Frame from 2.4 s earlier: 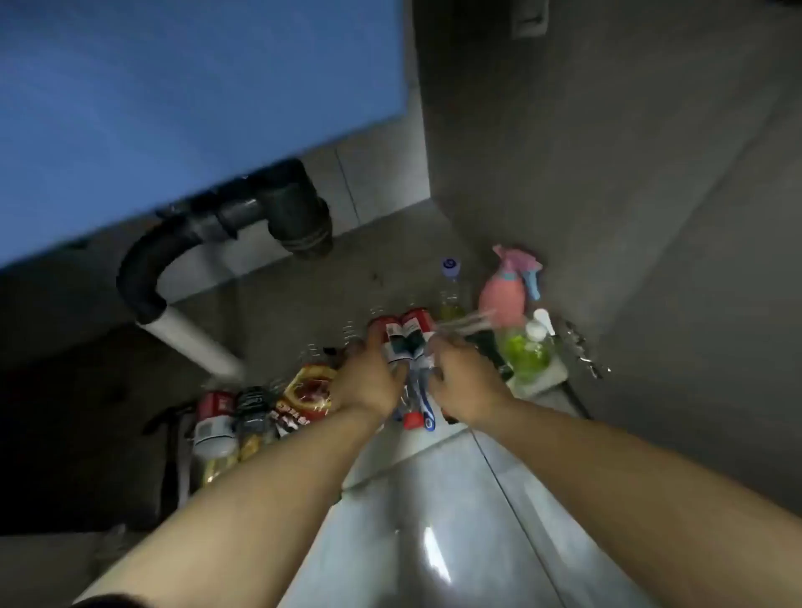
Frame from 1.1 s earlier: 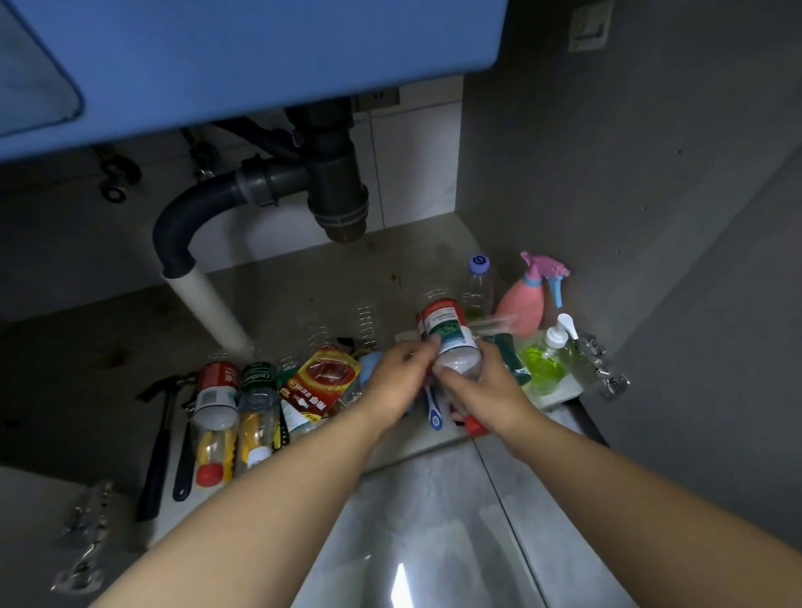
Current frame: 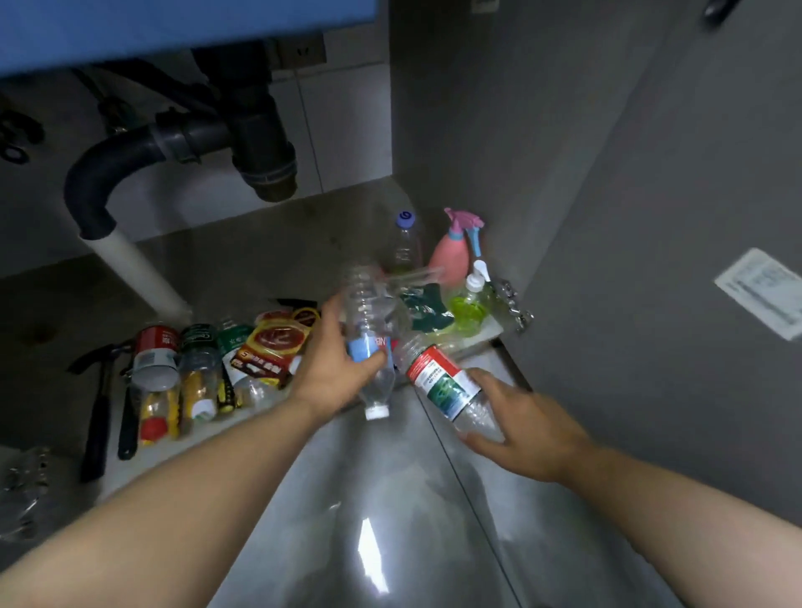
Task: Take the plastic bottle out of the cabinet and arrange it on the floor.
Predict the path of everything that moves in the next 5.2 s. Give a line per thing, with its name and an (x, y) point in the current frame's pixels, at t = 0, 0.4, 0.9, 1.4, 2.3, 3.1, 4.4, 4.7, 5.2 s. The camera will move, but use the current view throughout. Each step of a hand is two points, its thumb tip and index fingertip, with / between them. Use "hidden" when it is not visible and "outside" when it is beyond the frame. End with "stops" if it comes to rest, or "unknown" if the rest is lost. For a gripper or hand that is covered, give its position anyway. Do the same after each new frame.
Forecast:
clear bottle with red label and red cap: (454, 394) (507, 447) (497, 414) (514, 397) (513, 374) stops
clear bottle with light blue label: (370, 341) (443, 478) (463, 439) (481, 419) (505, 400) (473, 373) stops
clear bottle with red label and red cap: (373, 300) (373, 300) (373, 300) (373, 300) (373, 300) (382, 300) (327, 327) (332, 344) (464, 464)
clear bottle with red label and red cap: (155, 372) (155, 372) (155, 372) (155, 372) (155, 372) (155, 372) (156, 367) (133, 351) (391, 425)
left hand: (388, 348)/(347, 289) (458, 476)/(413, 434) (467, 448)/(429, 414) (486, 439)/(466, 405) (484, 433)/(484, 396) (261, 379)/(275, 362) (170, 382)/(136, 367) (149, 362)/(124, 365) (386, 485)/(380, 445)
right hand: (458, 428)/(465, 367) (504, 479)/(517, 428) (514, 469)/(505, 423) (510, 457)/(513, 406) (531, 467)/(513, 444) (371, 353)/(368, 331) (297, 355)/(318, 314) (314, 366)/(326, 322) (466, 480)/(455, 426)

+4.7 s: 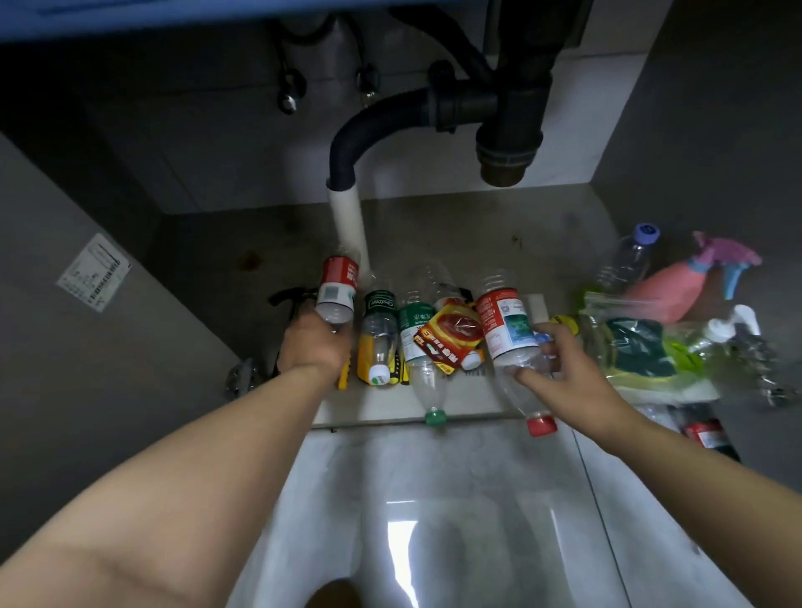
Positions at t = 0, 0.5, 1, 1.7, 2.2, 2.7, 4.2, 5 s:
clear bottle with red label and red cap: (515, 351) (677, 555) (660, 476) (664, 465) (673, 477) stops
clear bottle with red label and red cap: (335, 301) (611, 477) (588, 505) (618, 469) stops
clear bottle with dark green label and white cap: (380, 332) (380, 332) (380, 332) (380, 332) (380, 332) (381, 322) (591, 532) (578, 481)
red and yellow packet: (451, 335) (451, 335) (451, 335) (451, 335) (451, 335) (451, 335) (720, 509) (689, 481)
left hand: (351, 316)/(327, 312) (594, 540)/(580, 486) (605, 526)/(575, 488) (628, 513)/(610, 459) (603, 495)/(611, 475) (414, 363)/(425, 363) (623, 566)/(591, 520) (597, 506)/(566, 451)
right hand: (511, 371)/(530, 327) (693, 578)/(667, 498) (657, 510)/(642, 461) (659, 540)/(659, 467) (673, 517)/(651, 490) (540, 430)/(524, 404) (726, 514)/(719, 461) (701, 513)/(674, 448)

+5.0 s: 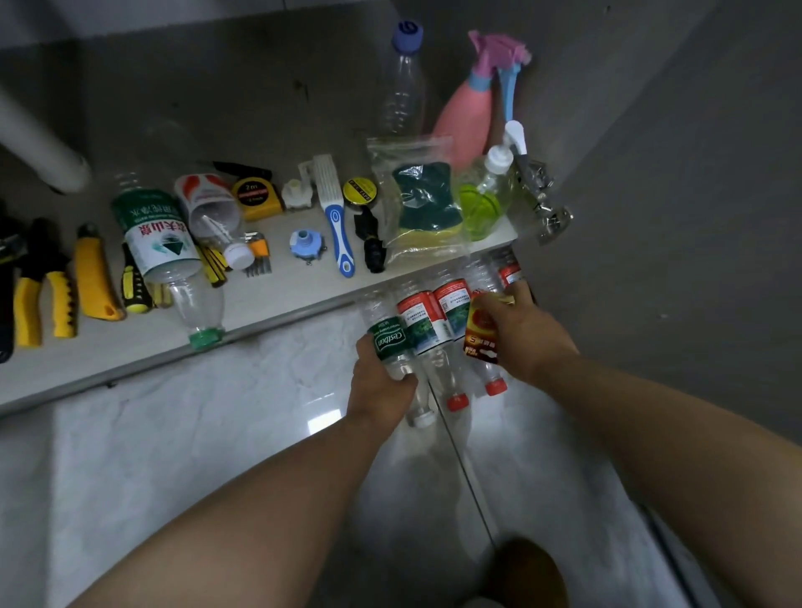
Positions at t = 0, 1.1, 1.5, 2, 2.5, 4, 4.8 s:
red and yellow packet: (486, 328) (492, 295) (488, 304) stops
clear bottle with green-white label and green cap: (168, 257) (168, 257) (168, 257) (162, 242) (160, 249) (301, 395) (313, 379)
clear bottle with white and orange-red label: (209, 204) (209, 204) (209, 204) (209, 204) (200, 192) (361, 382) (358, 374)
left hand: (411, 376)/(381, 331) (406, 371)/(383, 329) (372, 361)/(381, 343) (193, 243)/(102, 200) (184, 253)/(118, 219) (321, 406)/(287, 387) (316, 422)/(307, 383)
right hand: (500, 353)/(477, 299) (481, 360)/(491, 298) (447, 375)/(441, 354) (309, 290)/(302, 263) (185, 217)/(240, 195) (349, 413)/(389, 361) (337, 450)/(357, 386)

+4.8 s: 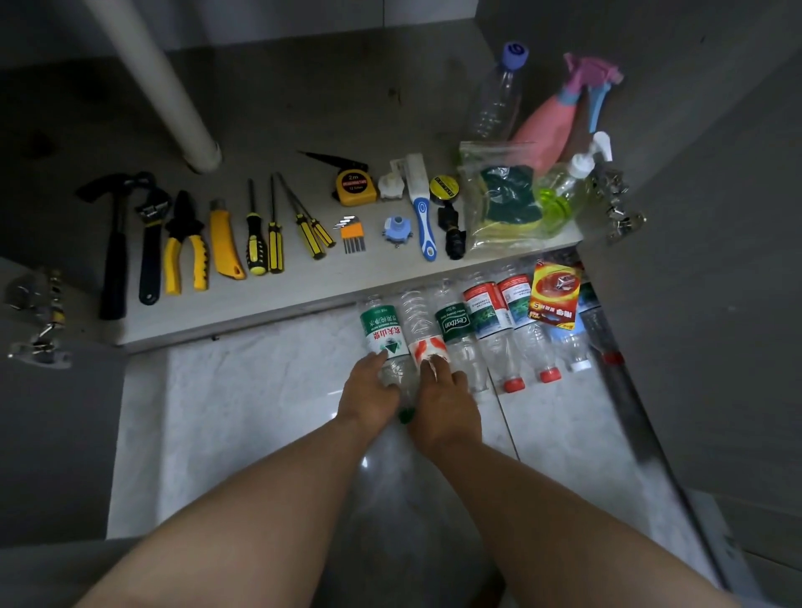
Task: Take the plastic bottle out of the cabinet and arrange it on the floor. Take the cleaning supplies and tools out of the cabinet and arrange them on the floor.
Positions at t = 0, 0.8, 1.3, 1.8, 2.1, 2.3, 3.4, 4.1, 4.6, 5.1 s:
bagged green and yellow sponges: (506, 197) (506, 197) (504, 195) (495, 196) (511, 191) (531, 173) (454, 141) (403, 163) (317, 344) (333, 353)
left hand: (393, 384)/(383, 352) (395, 329)/(401, 298) (418, 243)/(429, 242) (428, 264)/(435, 269) (445, 233)/(451, 250) (489, 186)/(461, 218) (400, 143)/(379, 67) (449, 130)/(404, 125) (330, 336)/(318, 327) (334, 342)/(325, 347)
right hand: (408, 411)/(428, 358) (455, 362)/(451, 329) (508, 199)/(548, 221) (491, 202)/(504, 221) (523, 196)/(529, 211) (548, 182)/(539, 197) (483, 151)/(423, 147) (413, 186)/(359, 141) (425, 225)/(413, 238) (406, 245)/(398, 258)

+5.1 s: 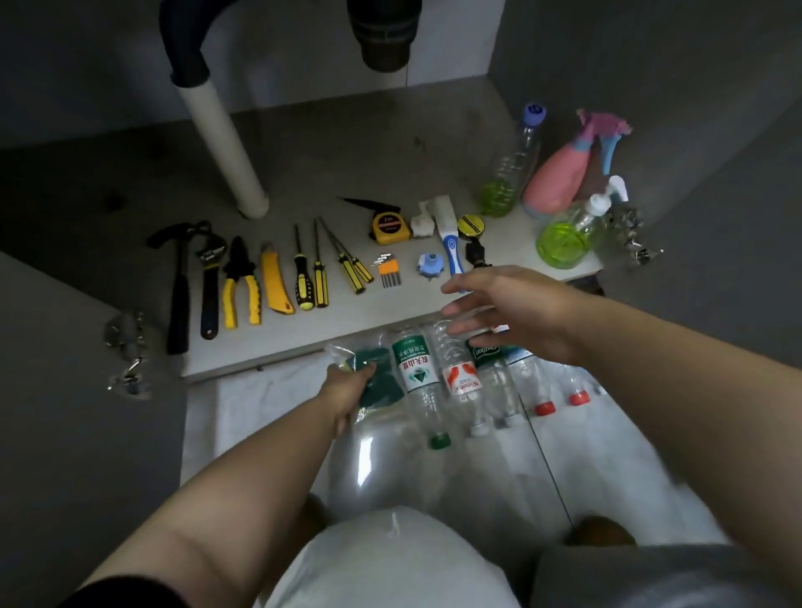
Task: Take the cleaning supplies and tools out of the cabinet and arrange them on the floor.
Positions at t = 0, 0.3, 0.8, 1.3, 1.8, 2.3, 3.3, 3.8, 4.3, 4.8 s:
bagged green and yellow sponges: (372, 379) (377, 378) (386, 391) stops
pump bottle of green soap: (568, 238) (568, 238) (568, 238) (573, 236) (598, 317) (626, 441) (631, 423) stops
blue-capped bottle with green liquid: (511, 167) (511, 167) (511, 167) (511, 167) (511, 167) (511, 167) (511, 167) (516, 171) (516, 245) (461, 238)
left hand: (373, 369)/(363, 374) (369, 348)/(367, 365) (489, 238)/(483, 250) (514, 258)/(519, 259) (545, 306)/(543, 301) (542, 333)/(547, 322) (459, 241)/(470, 235) (468, 242)/(478, 232) (534, 278)/(487, 212) (497, 252)/(455, 224)
right hand: (451, 281)/(442, 292) (460, 281)/(449, 294) (547, 283)/(539, 283) (613, 194)/(618, 181) (656, 284)/(653, 278) (689, 444)/(669, 437) (560, 184)/(557, 130) (543, 149)/(532, 129) (535, 168)/(533, 173) (587, 141)/(584, 115)

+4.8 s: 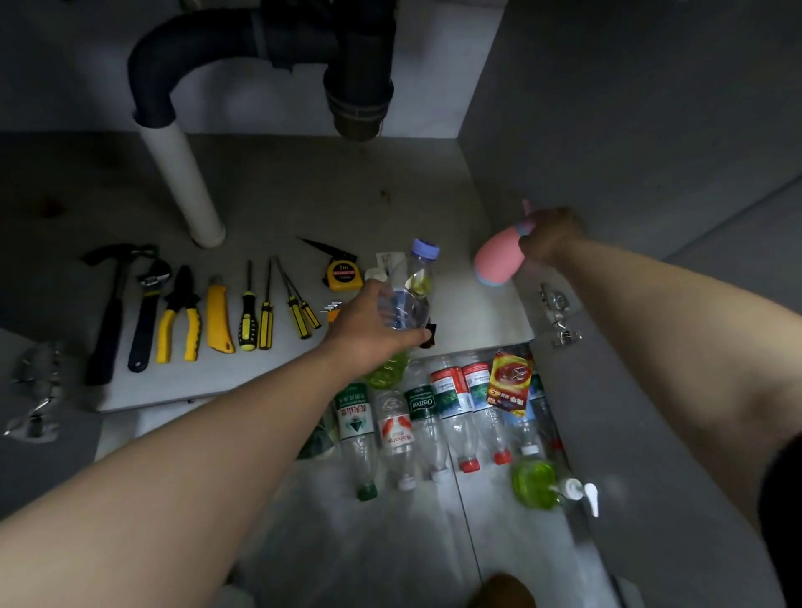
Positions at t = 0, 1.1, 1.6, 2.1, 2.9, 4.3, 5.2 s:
blue-capped bottle with green liquid: (402, 313) (427, 435) (447, 450) (454, 490) (469, 506) stops
pink spray bottle: (503, 255) (515, 504) (509, 498) stops
small black plastic fitting: (426, 323) (426, 323) (426, 323) (426, 323) (426, 323) (389, 356) (322, 344)
tape roll with yellow label: (423, 284) (423, 284) (423, 284) (423, 284) (423, 284) (423, 284) (419, 300)
left hand: (432, 332)/(399, 297) (456, 487)/(444, 404) (473, 506)/(471, 413) (435, 529)/(452, 429) (398, 441)/(394, 406) (386, 377)/(377, 330) (306, 350)/(307, 344)
right hand: (527, 233)/(528, 207) (562, 511)/(571, 510) (577, 454)/(568, 451) (496, 498)/(493, 474) (488, 529)/(478, 501) (410, 376)/(410, 363) (421, 315)/(421, 289)

